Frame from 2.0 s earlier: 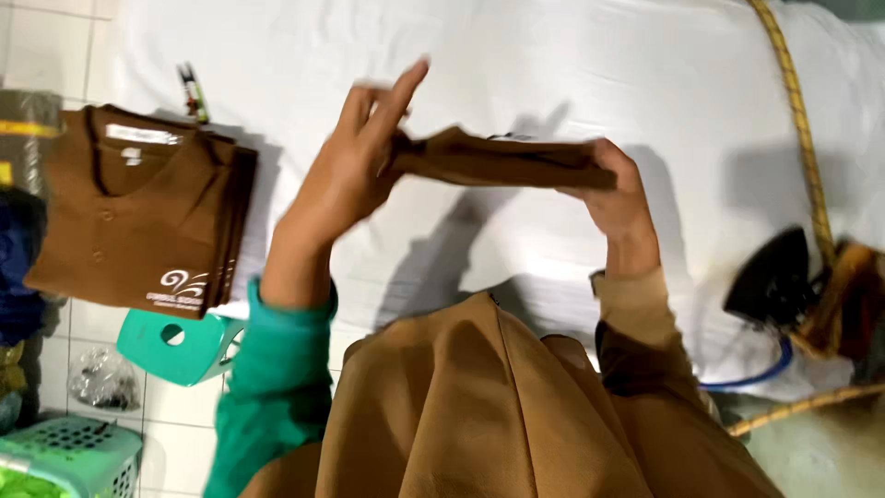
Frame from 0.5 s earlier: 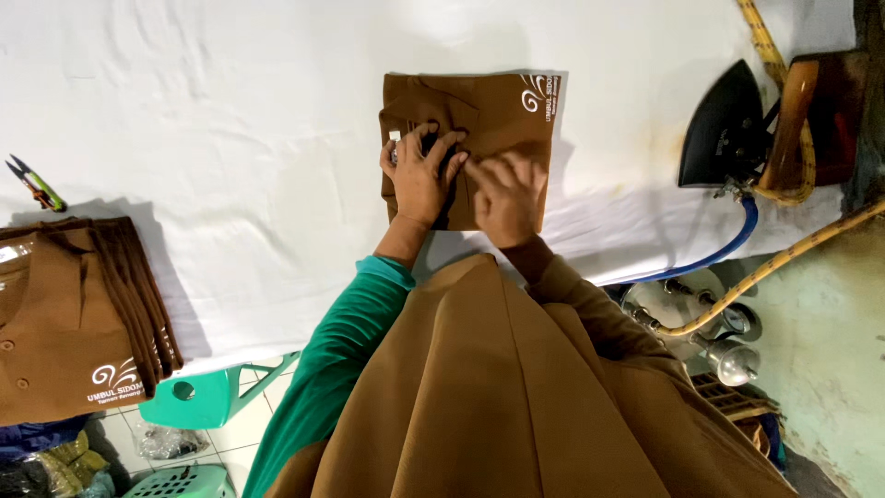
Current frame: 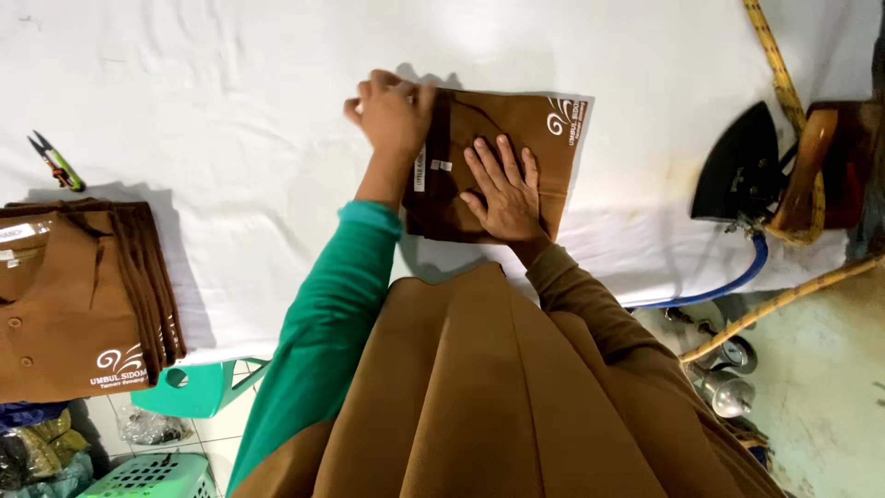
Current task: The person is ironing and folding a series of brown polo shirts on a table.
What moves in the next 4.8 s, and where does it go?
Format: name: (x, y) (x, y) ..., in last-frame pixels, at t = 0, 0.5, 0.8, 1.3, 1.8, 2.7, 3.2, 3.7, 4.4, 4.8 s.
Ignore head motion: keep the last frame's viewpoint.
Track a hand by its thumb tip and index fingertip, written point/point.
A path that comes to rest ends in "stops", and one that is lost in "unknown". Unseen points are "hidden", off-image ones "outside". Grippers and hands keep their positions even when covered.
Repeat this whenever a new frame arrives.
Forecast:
left hand: (431, 83)/(416, 95) (445, 87)/(425, 87) (452, 126)/(444, 109) (444, 115)/(450, 125) (435, 121)/(445, 116) (384, 180)/(382, 183) (423, 229)/(414, 230) (430, 231)/(416, 232) (424, 228)/(409, 224) (496, 211)/(498, 181)
right hand: (462, 191)/(466, 150) (469, 186)/(483, 139) (472, 180)/(486, 132) (471, 179)/(478, 138) (444, 175)/(465, 119) (444, 172)/(460, 123) (449, 168)/(461, 124) (541, 254)/(546, 239) (506, 207)/(489, 182) (536, 189)/(518, 173)

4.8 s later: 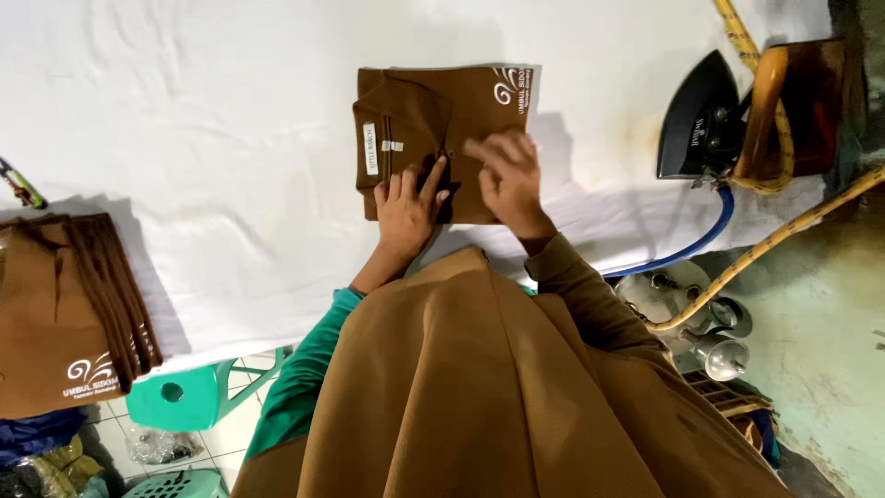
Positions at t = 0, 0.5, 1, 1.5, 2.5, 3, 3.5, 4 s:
brown polo shirt: (444, 144) (436, 151) (425, 157) (419, 171) (440, 148) (436, 148) (431, 152) (426, 165)
black steam iron with wooden handle: (719, 122) (719, 122) (685, 125) (418, 129) (483, 209) (561, 163) (665, 139) (656, 134)
left hand: (447, 190)/(444, 159) (449, 199)/(436, 163) (442, 207)/(426, 168) (368, 201)/(355, 192) (366, 194)/(359, 188) (354, 194)/(345, 188) (359, 205)/(348, 201) (376, 168)/(378, 163)
right hand: (484, 163)/(464, 149) (728, 105)/(774, 101) (685, 124)/(712, 97) (419, 120)/(425, 98) (509, 243)/(492, 222) (585, 175)/(589, 153) (684, 124)/(745, 85) (478, 202)/(493, 179)

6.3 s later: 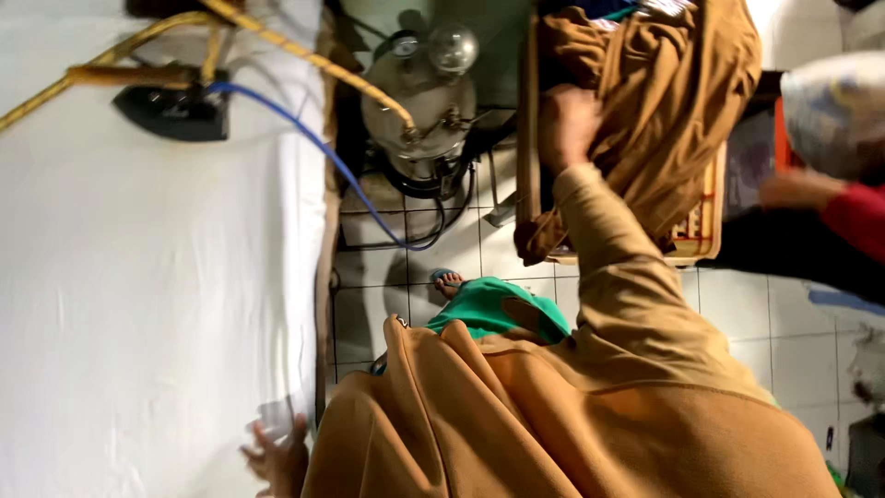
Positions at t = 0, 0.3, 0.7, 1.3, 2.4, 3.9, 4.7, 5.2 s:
brown polo shirt: (650, 125) (652, 121) (517, 166) (93, 480) outside (77, 438) (79, 419) (61, 413)
left hand: (300, 413)/(257, 424) (299, 397)/(266, 393) (336, 270)/(383, 253) outside outside (102, 426)/(13, 461) outside (129, 453)/(124, 452)
right hand: (559, 100)/(561, 103) (632, 121)/(633, 128) (571, 142)/(549, 119) (282, 425)/(275, 429) (83, 380)/(62, 375) (114, 394)/(85, 401) (113, 356)/(85, 350) outside

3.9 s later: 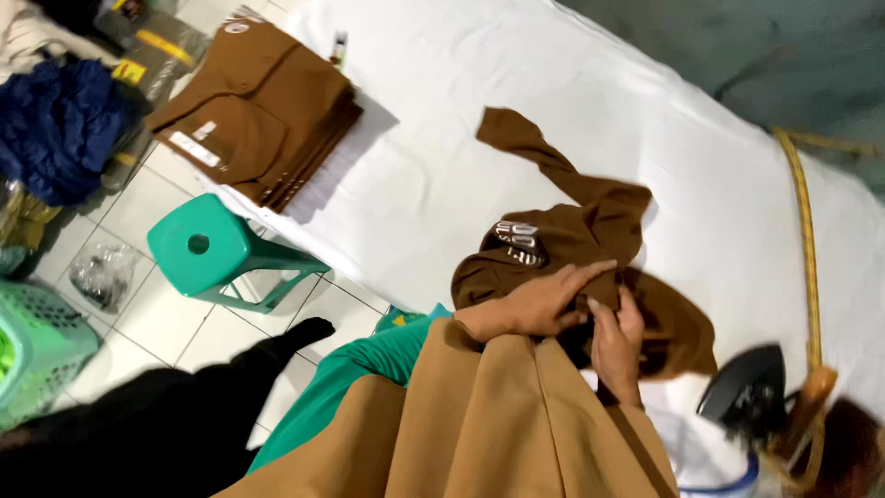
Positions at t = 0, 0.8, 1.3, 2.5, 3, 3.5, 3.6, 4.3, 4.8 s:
brown polo shirt: (581, 270) (593, 279) (609, 275) (600, 285) (624, 282) (532, 222) (512, 207) (554, 271) (553, 267)
left hand: (584, 320)/(605, 255) (586, 226)/(594, 206) (539, 277)/(539, 264) (572, 230)/(581, 230) (559, 254)/(574, 245) (321, 105)/(323, 79) (343, 109)/(350, 85) (508, 237)/(516, 215) (513, 167)/(509, 161)
right hand: (590, 297)/(599, 275) (618, 310)/(636, 295) (666, 251)/(675, 233) (620, 265)/(623, 235) (671, 255)/(666, 240) (619, 236)/(626, 221) (676, 283)/(696, 264) (659, 332)/(653, 339) (652, 296)/(661, 296)

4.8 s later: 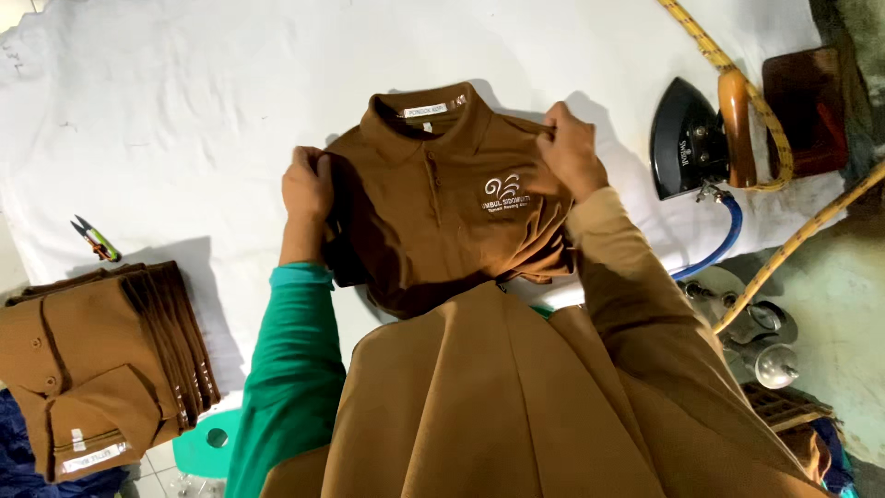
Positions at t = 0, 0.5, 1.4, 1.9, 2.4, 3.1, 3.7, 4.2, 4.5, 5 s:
brown polo shirt: (442, 201) (440, 204) (424, 203) (402, 202) (395, 211) (386, 219) (396, 219) (393, 217) (406, 221) (413, 208)
left hand: (326, 157)/(316, 156) (451, 227)/(446, 221) (471, 195)/(462, 178) (452, 181)/(445, 187) (430, 180)/(423, 191) (423, 189)/(417, 202) (431, 210)/(418, 197) (424, 210)/(415, 196) (411, 231)/(403, 207) (336, 162)/(319, 157)
right hand: (537, 138)/(544, 131) (535, 140)/(541, 128) (498, 217)/(494, 208) (497, 197)/(498, 192) (489, 208)/(485, 200) (461, 227)/(457, 221) (480, 207)/(477, 217) (464, 210)/(461, 214) (605, 244)/(616, 258) (451, 199)/(464, 186)

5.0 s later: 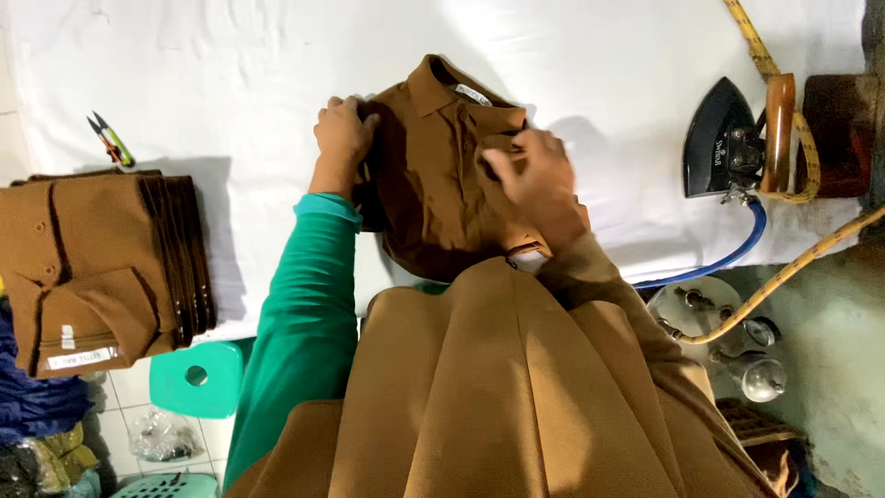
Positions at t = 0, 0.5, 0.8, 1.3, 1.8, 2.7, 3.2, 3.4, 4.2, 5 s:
brown polo shirt: (449, 173) (472, 186) (463, 212) (464, 211) (461, 232) (468, 232) (491, 223) (492, 229) (483, 216) (460, 195)
left hand: (377, 116)/(360, 109) (358, 176)/(343, 172) (382, 249)/(378, 226) (368, 234)/(362, 223) (342, 254)/(327, 232) (375, 228)/(375, 217) (345, 216)/(330, 185) (337, 188)/(337, 191) (342, 184)/(332, 177) (361, 169)/(348, 156)
right hand: (495, 165)/(510, 154) (589, 173)/(593, 166) (573, 214)/(574, 206) (569, 209)/(575, 195) (616, 187)/(611, 172) (571, 198)/(576, 191) (717, 137)/(718, 128) (753, 130)/(742, 112) (693, 138)/(686, 112) (539, 174)/(541, 171)

